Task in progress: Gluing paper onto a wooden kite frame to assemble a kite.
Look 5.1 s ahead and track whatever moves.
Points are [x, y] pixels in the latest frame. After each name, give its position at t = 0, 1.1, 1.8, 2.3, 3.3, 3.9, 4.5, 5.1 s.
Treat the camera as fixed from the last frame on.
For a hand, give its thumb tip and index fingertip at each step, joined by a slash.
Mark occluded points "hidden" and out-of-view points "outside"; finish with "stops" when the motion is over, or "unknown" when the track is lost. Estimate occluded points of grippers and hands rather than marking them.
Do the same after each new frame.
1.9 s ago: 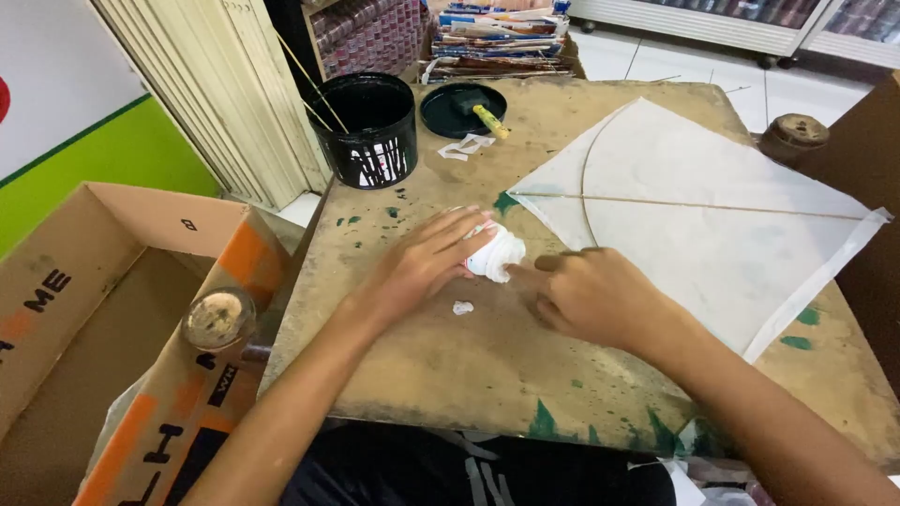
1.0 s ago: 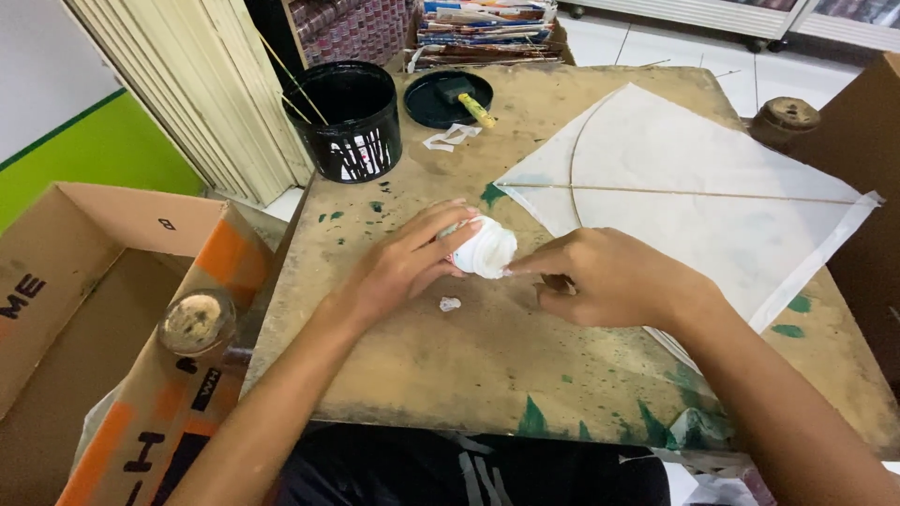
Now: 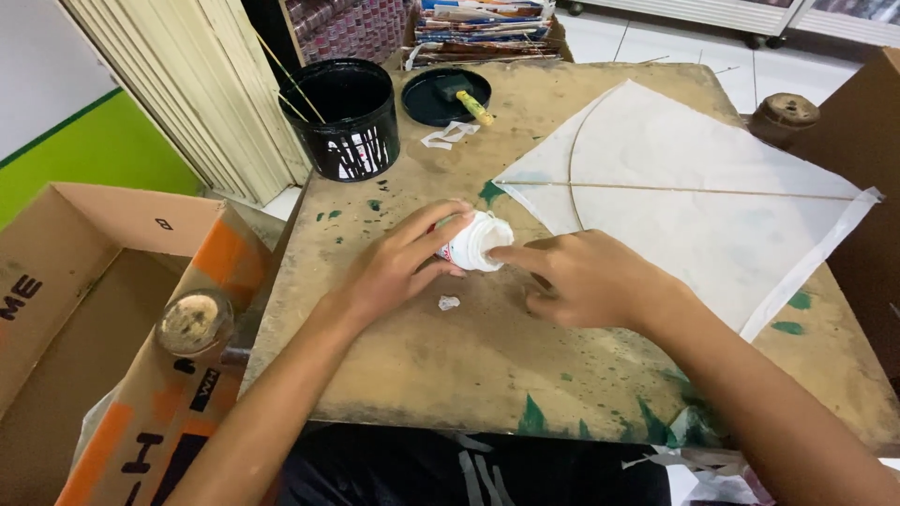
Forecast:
white glue jar with red label: [474, 240] [436, 217] stops
white paper kite with wooden frame: [678, 201] [678, 201] [715, 209] [718, 209] [718, 217] [715, 232] [717, 220] [718, 234]
left hand: [460, 269]/[476, 217] [435, 239]/[416, 187] [607, 318]/[617, 266] [613, 317]/[625, 256] [616, 325]/[622, 253] [627, 321]/[630, 255] [621, 317]/[631, 250] [632, 326]/[624, 256]
right hand: [536, 290]/[493, 263] [549, 236]/[518, 189] [655, 357]/[647, 312] [640, 356]/[632, 300] [658, 392]/[647, 321] [706, 409]/[693, 346] [620, 362]/[618, 297] [704, 422]/[690, 365]

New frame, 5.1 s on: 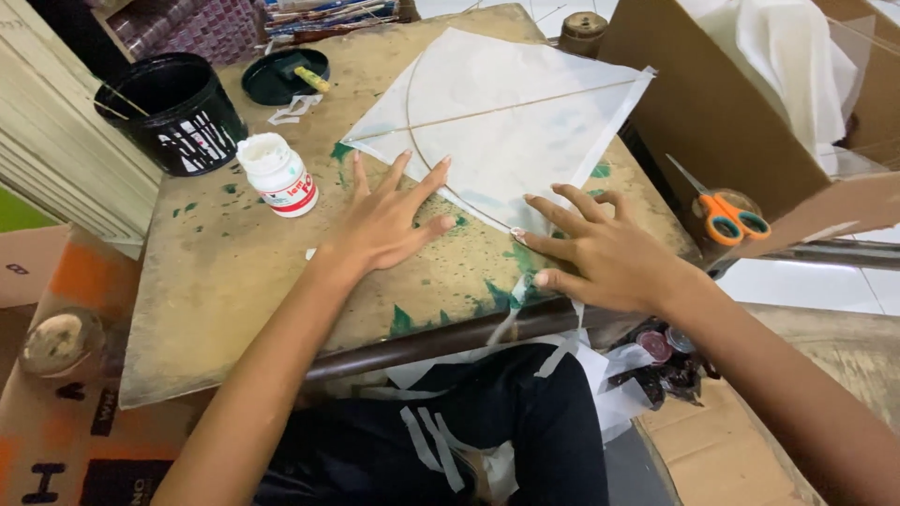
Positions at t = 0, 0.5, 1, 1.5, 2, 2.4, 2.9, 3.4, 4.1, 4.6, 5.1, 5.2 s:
white paper kite with wooden frame: [499, 124] [495, 126] [498, 123] [492, 114] [479, 110] [479, 106] [478, 104] stops
left hand: [457, 218]/[449, 168] [465, 205]/[455, 155] [477, 211]/[487, 178] [500, 210]/[496, 197] [498, 201]/[497, 196] [497, 191]/[500, 184] [526, 202]/[511, 180] [524, 204]/[515, 161] [520, 191]/[516, 144] [517, 185]/[515, 133] [449, 197]/[456, 177] [454, 197]/[457, 180]
right hand: [531, 278]/[523, 243] [542, 252]/[518, 196] [558, 234]/[541, 193] [565, 227]/[553, 180] [565, 210]/[559, 164] [549, 208]/[548, 149] [551, 208]/[554, 149] [542, 212]/[560, 140] [540, 200]/[563, 130] [538, 205]/[564, 132] [521, 212]/[509, 160] [522, 204]/[505, 155]

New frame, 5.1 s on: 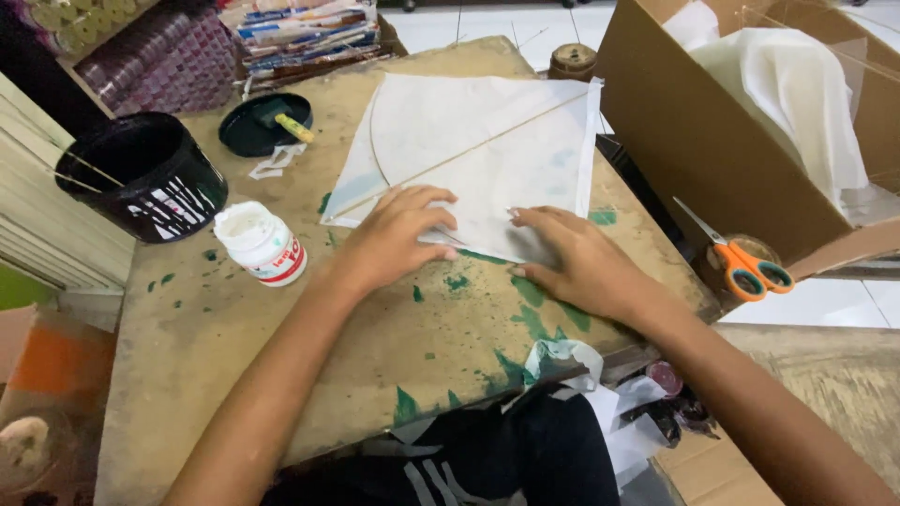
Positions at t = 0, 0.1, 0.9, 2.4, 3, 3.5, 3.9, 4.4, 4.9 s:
white paper kite with wooden frame: [474, 157] [471, 156] [477, 147] [476, 150] [488, 159] stops
left hand: [448, 255]/[454, 233] [453, 254]/[455, 236] [479, 238]/[483, 219] [478, 230]/[483, 201] [439, 241]/[447, 212] [450, 238]/[457, 221] [442, 230]/[453, 217] [407, 205]/[418, 184] [420, 241]/[420, 214]
right hand: [526, 271]/[511, 217] [527, 263]/[507, 212] [504, 236]/[508, 172] [500, 236]/[507, 177] [516, 255]/[507, 183] [487, 237]/[481, 181] [483, 238]/[482, 180] [492, 228]/[483, 180] [477, 224]/[472, 178]

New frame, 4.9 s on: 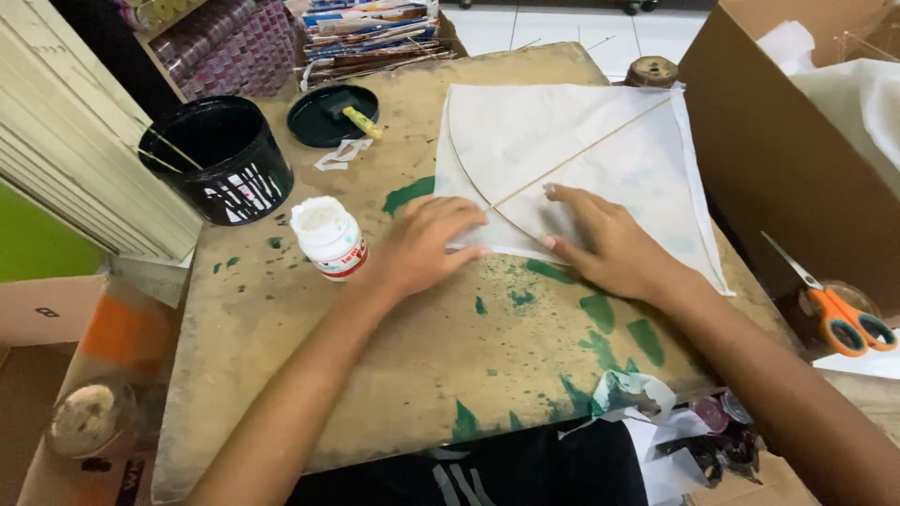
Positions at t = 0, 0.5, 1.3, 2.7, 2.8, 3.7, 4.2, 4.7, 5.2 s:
left hand: [483, 252]/[486, 224] [532, 247]/[522, 192] [494, 226]/[497, 182] [442, 243]/[459, 229] [443, 242]/[460, 228] [439, 246]/[456, 211] [451, 254]/[458, 210] [464, 247]/[459, 195] [475, 251]/[458, 194]
right hand: [547, 241]/[545, 192] [552, 259]/[557, 191] [569, 255]/[568, 199] [481, 246]/[477, 188] [482, 245]/[478, 189] [505, 243]/[484, 197] [481, 248]/[479, 192] [479, 252]/[478, 186] [499, 250]/[500, 183]

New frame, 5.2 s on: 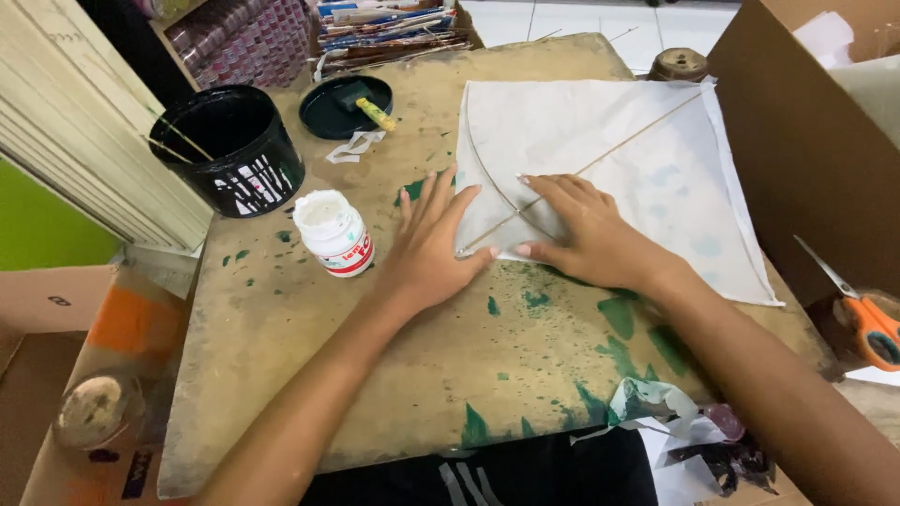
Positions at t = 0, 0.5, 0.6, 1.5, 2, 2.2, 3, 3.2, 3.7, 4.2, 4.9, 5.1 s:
white paper kite with wooden frame: [600, 173] [601, 174] [602, 174] [608, 175] [614, 181] [614, 182] [587, 181] [581, 192] [560, 199] [569, 196] [597, 192] [573, 173]
left hand: [492, 250]/[477, 190] [495, 242]/[470, 179] [491, 247]/[471, 180] [503, 244]/[481, 188] [550, 253]/[549, 209] [599, 260]/[598, 218] [560, 275]/[535, 224] [560, 273]/[528, 228] [487, 283]/[467, 207] [473, 235]/[464, 183] [518, 284]/[495, 194] [448, 223]/[449, 153]
right hand: [518, 249]/[521, 179] [519, 249]/[523, 184] [525, 244]/[527, 179] [533, 238]/[548, 177] [621, 281]/[639, 207] [675, 290]/[701, 219] [628, 313]/[641, 232] [604, 333]/[608, 241] [654, 269]/[673, 196] [626, 305]/[636, 228] [644, 320]/[663, 235] [649, 326]/[654, 236]

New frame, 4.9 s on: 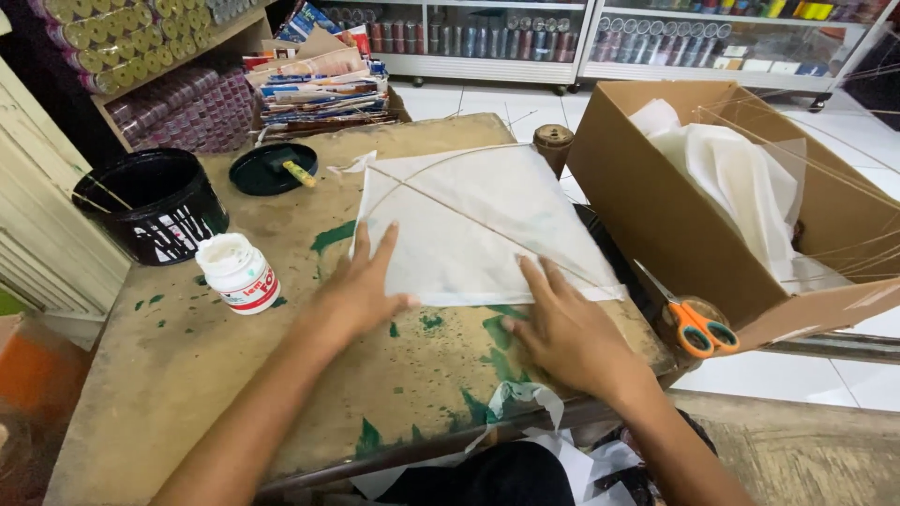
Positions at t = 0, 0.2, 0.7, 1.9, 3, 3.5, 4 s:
white paper kite with wooden frame: [468, 226] [447, 211] [411, 245] [417, 252] [445, 241] [437, 227] [414, 238]
left hand: [412, 307]/[392, 232] [354, 259]/[354, 200] [409, 280]/[374, 236] [401, 323]/[389, 264] [416, 318]/[423, 278] [338, 271]/[351, 242] [327, 285]/[341, 268]
right hand: [511, 327]/[522, 258] [504, 326]/[507, 256] [459, 372]/[443, 296] [452, 324]/[439, 257] [477, 311]/[470, 250] [475, 311]/[472, 250] [454, 343]/[425, 272]

